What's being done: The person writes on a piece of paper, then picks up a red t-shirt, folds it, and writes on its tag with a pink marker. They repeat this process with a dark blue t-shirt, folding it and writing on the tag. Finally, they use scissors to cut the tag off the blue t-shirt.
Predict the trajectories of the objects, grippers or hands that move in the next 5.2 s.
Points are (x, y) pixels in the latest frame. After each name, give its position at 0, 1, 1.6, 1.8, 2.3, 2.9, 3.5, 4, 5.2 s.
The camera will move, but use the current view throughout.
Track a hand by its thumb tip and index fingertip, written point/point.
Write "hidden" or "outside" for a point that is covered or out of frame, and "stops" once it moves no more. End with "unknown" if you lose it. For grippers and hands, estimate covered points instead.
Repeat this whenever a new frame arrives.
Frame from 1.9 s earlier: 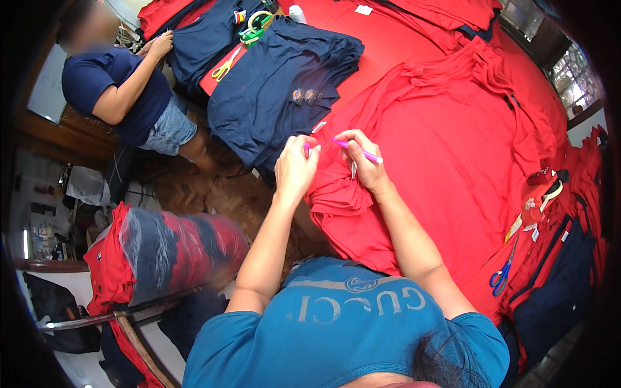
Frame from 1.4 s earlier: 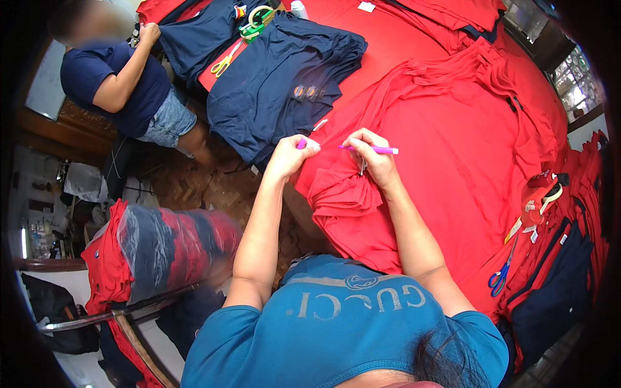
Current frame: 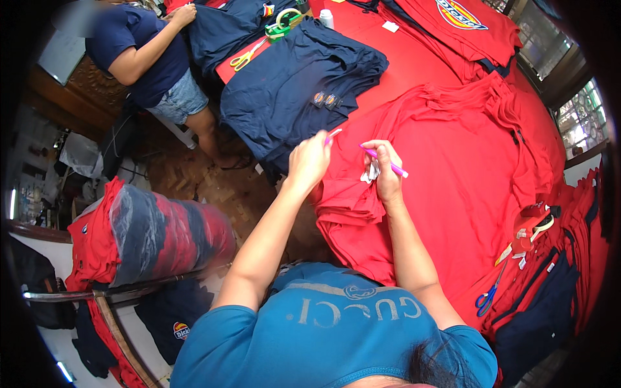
pink marker: (385, 162) (397, 151) (436, 169) (395, 162) (439, 276) (485, 321) (441, 311) (453, 345) (471, 267)
pink marker cap: (327, 142) (351, 153) (360, 228) (293, 184) (380, 218) (456, 290) hidden hidden hidden
stack of red shirts: (432, 184) (441, 178) (461, 190) (432, 199) (432, 199) (432, 199) (428, 200) (395, 232) (416, 195)
left hand: (333, 147)/(327, 148) (354, 154)/(356, 148) (365, 218)/(374, 201) (313, 177)/(313, 171) (380, 219)/(392, 204) (386, 211)/(386, 169) (343, 165)/(339, 148) (273, 186)/(304, 178) (323, 192)/(348, 207)
right hand: (377, 147)/(366, 144) (380, 139)/(377, 129) (449, 150)/(421, 133) (417, 121)/(384, 104) (399, 213)/(391, 216) (473, 280)/(467, 279) (427, 291)/(431, 290) (441, 325)/(462, 311) (453, 250)/(446, 239)

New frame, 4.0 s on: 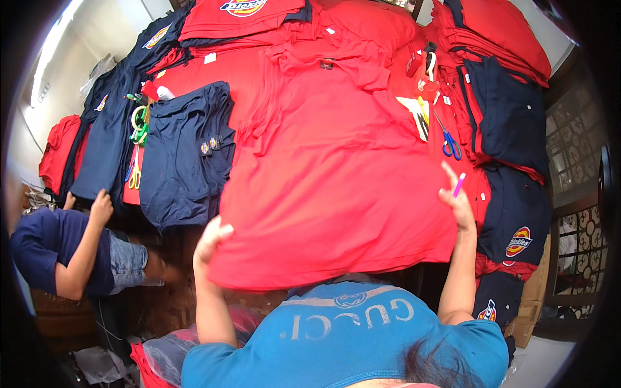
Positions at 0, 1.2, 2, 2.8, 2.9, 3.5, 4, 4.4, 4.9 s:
pink marker: (458, 186) (404, 146) (388, 80) outside outside (397, 48) (392, 92) (403, 90) (403, 90)
stack of red shirts: (335, 175) (327, 137) (313, 128) (331, 4) outside (364, 22) stops
left hand: (227, 225)/(242, 204) (262, 199)/(289, 193) (260, 221)/(275, 212) outside outside (248, 151)/(230, 125) (220, 191)/(212, 166) (160, 209)/(164, 219) (165, 205)/(167, 204)
right hand: (438, 190)/(442, 168) (387, 144)/(377, 145) (359, 105)/(343, 91) outside outside (388, 61)/(387, 62) (395, 103)/(395, 86) (295, 134)/(293, 134) (234, 151)/(230, 148)

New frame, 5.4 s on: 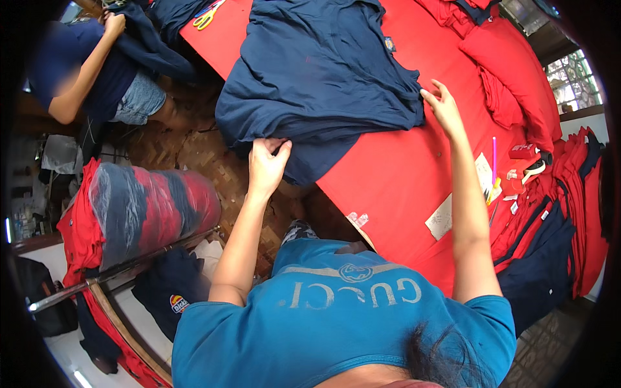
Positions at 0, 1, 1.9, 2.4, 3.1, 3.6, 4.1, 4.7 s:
pink marker: (494, 160) (494, 160) hidden hidden hidden (493, 159) (510, 145) (484, 164)
stack of navy shirts: (315, 78) (315, 67) (318, 31) (295, 50) (376, 100) (379, 84) (361, 92) (357, 97)
left hand: (289, 145)/(274, 132) (295, 113)/(288, 73) (186, 104)/(169, 87) unknown
right hand: (426, 89)/(431, 83) (307, 63)/(304, 81) unknown

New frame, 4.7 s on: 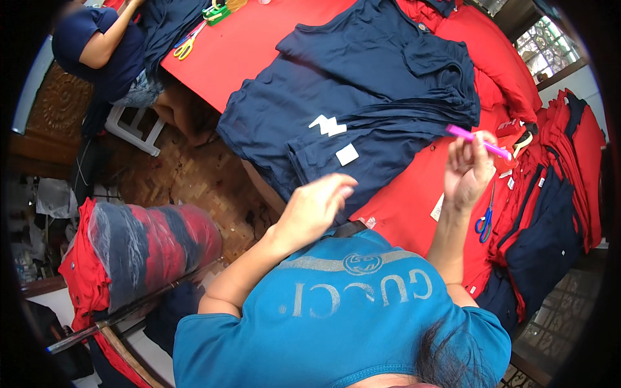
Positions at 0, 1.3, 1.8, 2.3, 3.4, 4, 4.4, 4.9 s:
pink marker: (478, 143) (409, 178) (378, 153) (378, 146) (372, 155) (372, 147) (376, 125) (380, 123)
stack of navy shirts: (354, 102) (361, 101) (363, 92) stops
left hand: (350, 190)/(354, 182) (339, 143)/(335, 132) (337, 132)/(341, 133) (353, 158)/(354, 152) (351, 158)/(350, 153) (318, 123)/(315, 123) (324, 130)/(319, 131) (325, 130)/(319, 131)
right hand: (465, 141)/(468, 140) (428, 171)/(392, 158) (360, 136)/(358, 135) (368, 135)/(368, 121) (360, 143)/(357, 134) (357, 132)/(351, 130) (390, 107)/(358, 109) (396, 106)/(358, 108)

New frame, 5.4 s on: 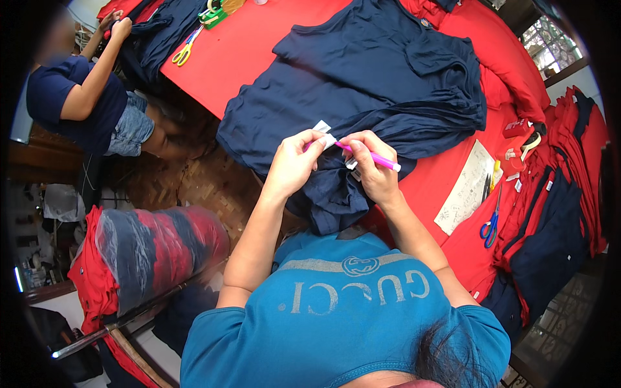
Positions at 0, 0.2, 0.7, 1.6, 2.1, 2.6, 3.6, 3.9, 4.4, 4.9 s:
pink marker: (369, 156) (371, 155) (374, 155) (377, 159) (374, 155) (375, 161) (375, 172) (366, 169) (364, 171) (364, 175)
pink marker cap: (307, 145) hidden hidden (306, 136) (305, 135) (305, 135) hidden hidden hidden (304, 161)
left hand: (326, 139)/(330, 144) (328, 143)/(333, 145) (318, 125)/(316, 123) (321, 132)/(318, 129) (340, 158)/(341, 156) (323, 138)/(315, 135) (316, 156)/(313, 152) (308, 150)/(305, 151) (335, 176)/(334, 175) (320, 157)/(317, 154)
right hand: (350, 142)/(343, 145) (357, 141)/(350, 135) (360, 143)/(351, 136) (359, 148)/(354, 141) (358, 147)/(357, 131) (357, 152)/(351, 145) (357, 167)/(352, 151) (348, 160)/(341, 158) (347, 170)/(344, 146) (348, 167)/(343, 158)

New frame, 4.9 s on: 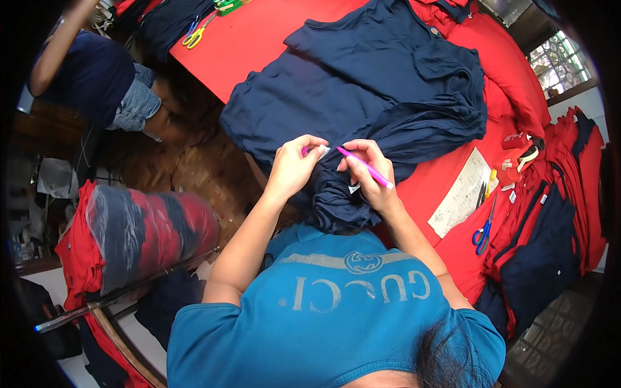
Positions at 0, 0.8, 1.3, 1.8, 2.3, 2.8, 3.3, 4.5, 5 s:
pink marker: (365, 168) (360, 166) (364, 169) (358, 165) (437, 274) (448, 77) (438, 109) (462, 210) (437, 201)
pink marker cap: (306, 150) (307, 154) (307, 156) (317, 170) hidden hidden hidden (438, 201) (429, 203)
stack of navy shirts: (360, 99) (359, 101) (359, 103) (363, 105) (360, 124) (360, 108) (348, 96) (373, 98) (373, 98)
left hand: (322, 148)/(319, 145) (337, 170)/(333, 168) (323, 154)/(327, 151) (335, 169)/(335, 166) (261, 126)/(245, 140) (255, 93)/(233, 78) (251, 59)/(222, 50) (431, 203)/(450, 168) (416, 189)/(431, 165)
right hand: (349, 158)/(345, 150) (346, 162)/(350, 143) (347, 158)/(342, 156) (355, 158)/(352, 131) (453, 274)/(436, 236) (451, 84)/(452, 67) (434, 104)/(448, 91) (462, 206)/(460, 206) (436, 196)/(434, 198)

